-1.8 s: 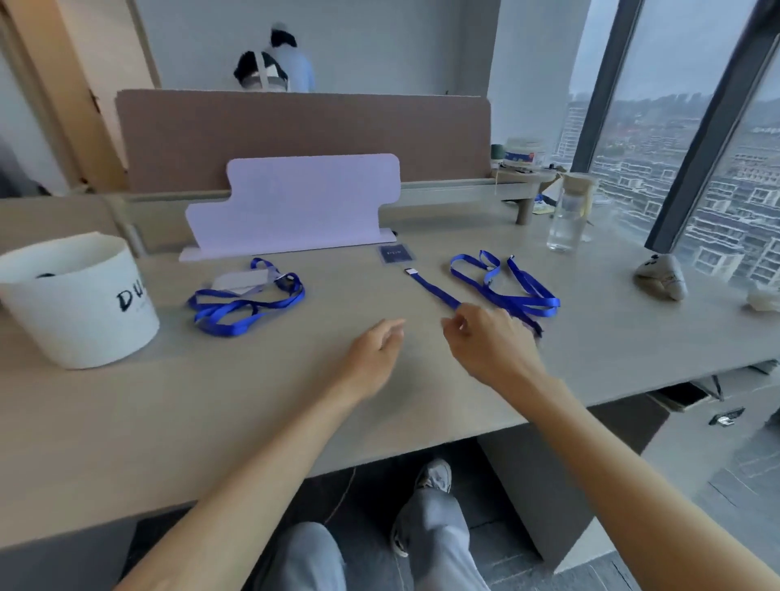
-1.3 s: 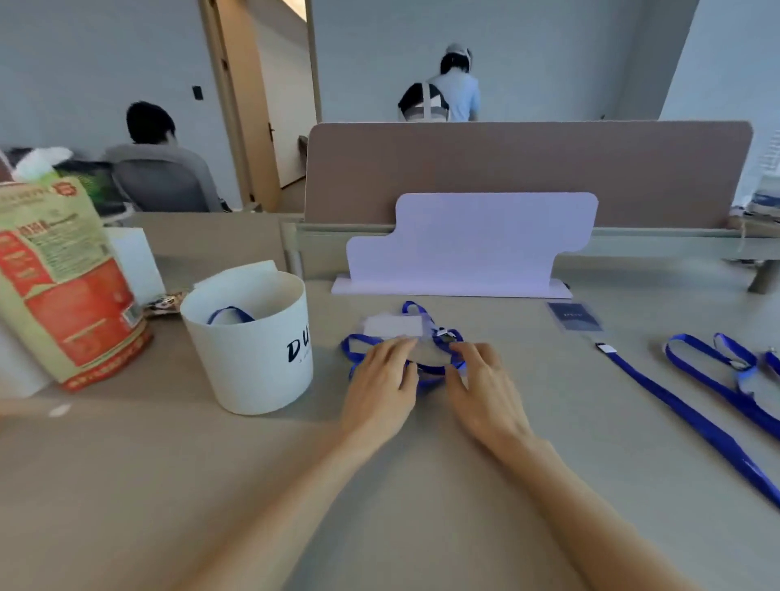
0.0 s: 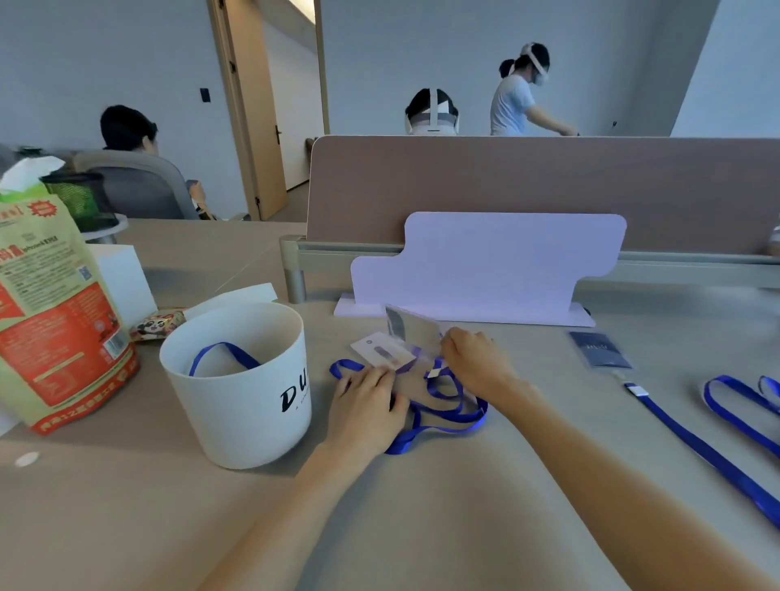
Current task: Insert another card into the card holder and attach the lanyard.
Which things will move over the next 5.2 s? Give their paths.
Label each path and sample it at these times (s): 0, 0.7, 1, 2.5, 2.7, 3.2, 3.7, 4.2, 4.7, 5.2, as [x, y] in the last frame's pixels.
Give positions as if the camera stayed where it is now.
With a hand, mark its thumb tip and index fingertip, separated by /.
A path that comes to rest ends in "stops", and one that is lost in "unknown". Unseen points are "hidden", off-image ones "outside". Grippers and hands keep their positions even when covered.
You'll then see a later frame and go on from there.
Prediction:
clear card holder with white card: [414, 330] [426, 382] [414, 401] [402, 447] [402, 459] [358, 451] [350, 447] [404, 414] [428, 408] [432, 413]
blue lanyard: [448, 414] [452, 476] [449, 477] [448, 533] [447, 530] [465, 526] [460, 533] [469, 520] stops
left hand: [396, 387]/[394, 366] [397, 384]/[382, 350] [376, 390]/[369, 367] [392, 398]/[393, 410] [402, 416]/[402, 414] [460, 467]/[452, 457] [452, 450]/[446, 449] [451, 436]/[445, 428] [445, 429]/[437, 444] [437, 421]/[435, 439]
right hand: [457, 343]/[458, 356] [482, 402]/[461, 404] [470, 432]/[458, 429] [475, 444]/[460, 454] [477, 440]/[460, 458] [465, 452]/[452, 457] [457, 452]/[449, 461] [467, 440]/[458, 449] [468, 438]/[458, 445] [474, 438]/[464, 446]

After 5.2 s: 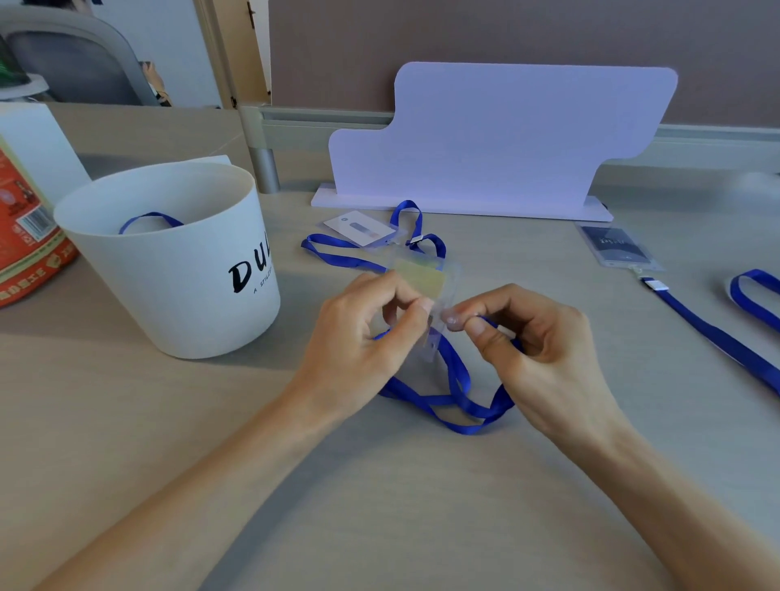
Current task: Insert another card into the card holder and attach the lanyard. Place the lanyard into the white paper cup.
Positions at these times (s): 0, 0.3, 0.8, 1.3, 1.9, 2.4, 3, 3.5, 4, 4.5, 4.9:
clear card holder with white card: [418, 283] [420, 299] [382, 326] [370, 331] [402, 320] [377, 323] stops
blue lanyard: [456, 396] [453, 394] [455, 395] [440, 388] [473, 318] [484, 301] [126, 86] hidden hidden hidden hidden
left hand: [424, 299]/[422, 322] [411, 307]/[435, 242] [412, 315]/[434, 282] [369, 286]/[385, 264] [392, 283]/[412, 272] [507, 333]/[492, 259] [75, 29]/[95, 70] [181, 118]/[213, 105] [599, 191]/[638, 183] outside outside
right hand: [469, 322]/[456, 328] [463, 331]/[450, 339] [461, 329]/[451, 337] [452, 335]/[469, 338] [530, 317]/[507, 318] [528, 302]/[513, 292] [141, 75]/[133, 66] [247, 109]/[240, 111] [659, 198]/[635, 184] outside outside

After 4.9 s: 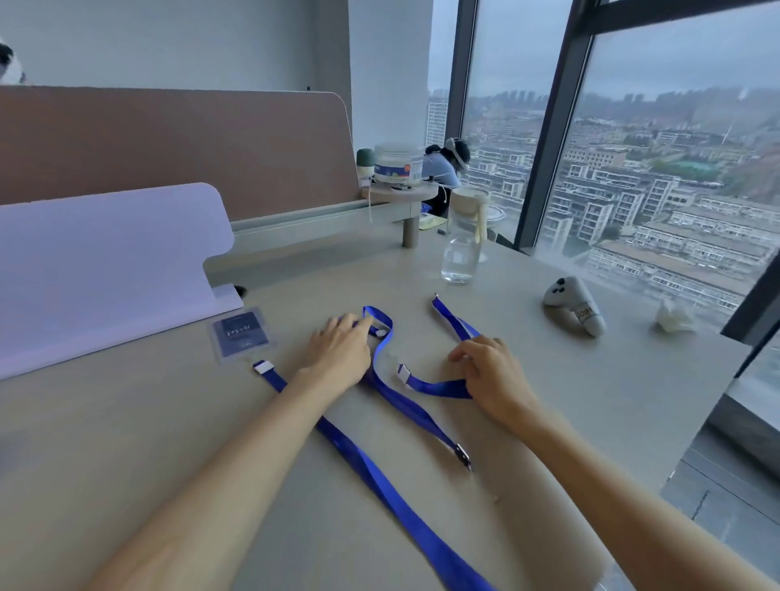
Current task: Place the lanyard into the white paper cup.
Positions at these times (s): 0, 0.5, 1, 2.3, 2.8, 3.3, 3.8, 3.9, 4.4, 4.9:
clear card holder with white card: outside outside outside outside outside [18, 560] [11, 485] outside outside outside
blue lanyard with white clip and round slider: [453, 366] [501, 342] [429, 346] hidden hidden hidden hidden hidden hidden hidden
left hand: [356, 336]/[367, 311] [366, 330]/[377, 318] [408, 318]/[412, 336] outside outside outside outside outside outside outside
right hand: [476, 370]/[451, 361] [411, 386]/[411, 376] [428, 330]/[420, 324] outside outside outside/[36, 529] [1, 509]/outside outside outside outside

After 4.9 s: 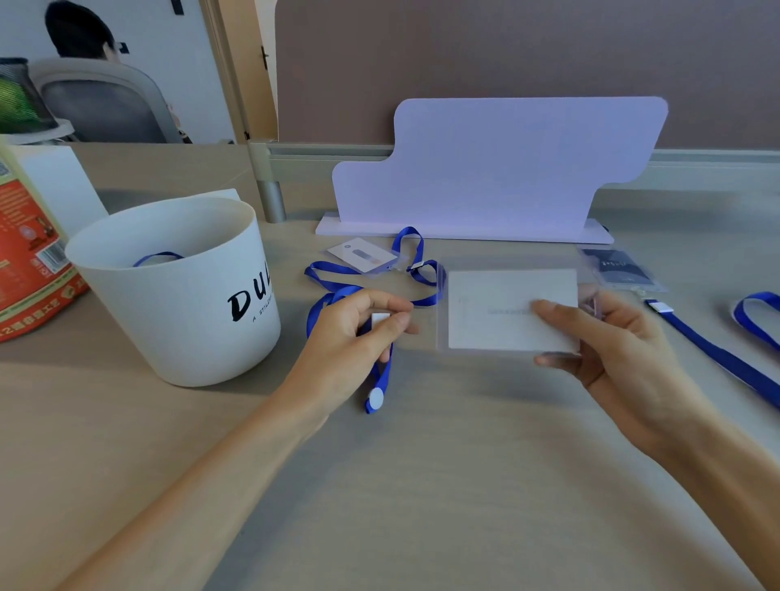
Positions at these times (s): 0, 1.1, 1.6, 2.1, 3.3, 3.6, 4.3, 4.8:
clear card holder with white card: [512, 310] [507, 391] [510, 391] [510, 394] [490, 400] [505, 438] [531, 455] [522, 419]
blue lanyard with white clip and round slider: [331, 307] [339, 318] [345, 319] [345, 321] [340, 331] stops
left hand: [402, 315]/[411, 310] [427, 342]/[442, 344] [458, 345]/[461, 358] [458, 370]/[456, 381] [454, 390]/[452, 401] [455, 392]/[451, 402] [451, 379]/[447, 389] [453, 357]/[451, 374]
right hand: [551, 309]/[533, 297] [495, 342]/[476, 302] [500, 344]/[480, 312] [495, 348]/[479, 322] [465, 397]/[450, 382] [459, 401]/[449, 397] [461, 383]/[456, 387] [498, 400]/[493, 337]

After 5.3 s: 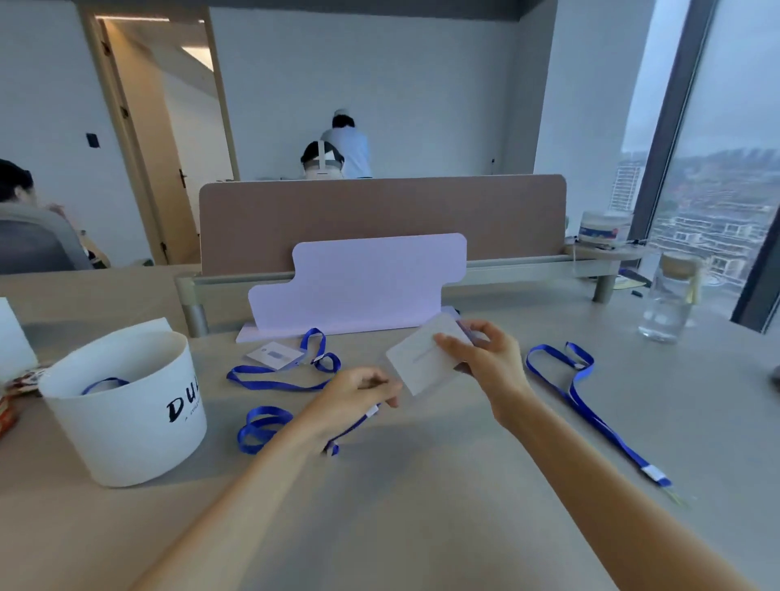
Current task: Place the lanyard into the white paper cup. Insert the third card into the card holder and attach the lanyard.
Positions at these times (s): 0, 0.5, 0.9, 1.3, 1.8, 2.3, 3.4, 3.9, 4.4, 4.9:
clear card holder with white card: [428, 353] [424, 325] [408, 314] [416, 345] [430, 342] [430, 351] stops
blue lanyard with white clip and round slider: [268, 429] [361, 442] [418, 439] [448, 449] [461, 444] [561, 434] [590, 535] [506, 460] stops
blue lanyard with white clip: [302, 372] [302, 372] [302, 372] [302, 372] [302, 372] [302, 372] [302, 372] [302, 372] [302, 372] [324, 387]
left hand: [398, 382]/[401, 391] [403, 348]/[408, 351] [408, 336]/[405, 339] [417, 354]/[393, 354] [418, 352]/[427, 358] [426, 357]/[427, 347] [491, 456]/[491, 430] [439, 452]/[451, 444] [322, 403]/[329, 385] [309, 390]/[323, 388]
right hand: [439, 336]/[454, 328] [435, 335]/[439, 329] [426, 364]/[416, 365] [456, 374]/[444, 369] [476, 388]/[467, 383] [583, 448]/[562, 437] [748, 583]/outside [529, 463]/[537, 496] [365, 399]/[372, 421] [360, 386]/[363, 373]

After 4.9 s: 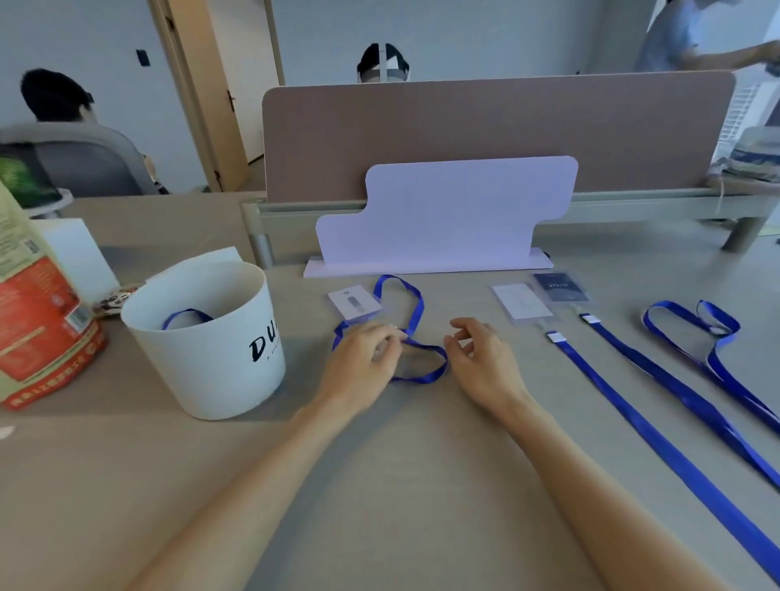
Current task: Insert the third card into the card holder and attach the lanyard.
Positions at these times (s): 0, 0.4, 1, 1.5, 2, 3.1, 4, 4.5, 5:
clear card holder with gray-striped card: [355, 302] [354, 302] [373, 298] [414, 224] [458, 315] [426, 341] [397, 337] stops
blue lanyard with white clip: [408, 335] [400, 338] [395, 352] [402, 345] [331, 360] [326, 346] [322, 340] stops
left hand: [393, 337]/[407, 336] [354, 307]/[327, 302] [368, 311]/[338, 290] [391, 281]/[398, 288] [382, 358]/[399, 367] [387, 365]/[394, 380] [392, 377]/[400, 394] [391, 374]/[396, 386] [388, 372]/[396, 384]
right hand: [450, 337]/[451, 322] [428, 348]/[417, 348] [392, 310]/[394, 309] [406, 254]/[426, 274] [426, 349]/[423, 353] [405, 375]/[402, 360] [406, 378]/[396, 381] [410, 379]/[396, 378] [411, 374]/[394, 374]

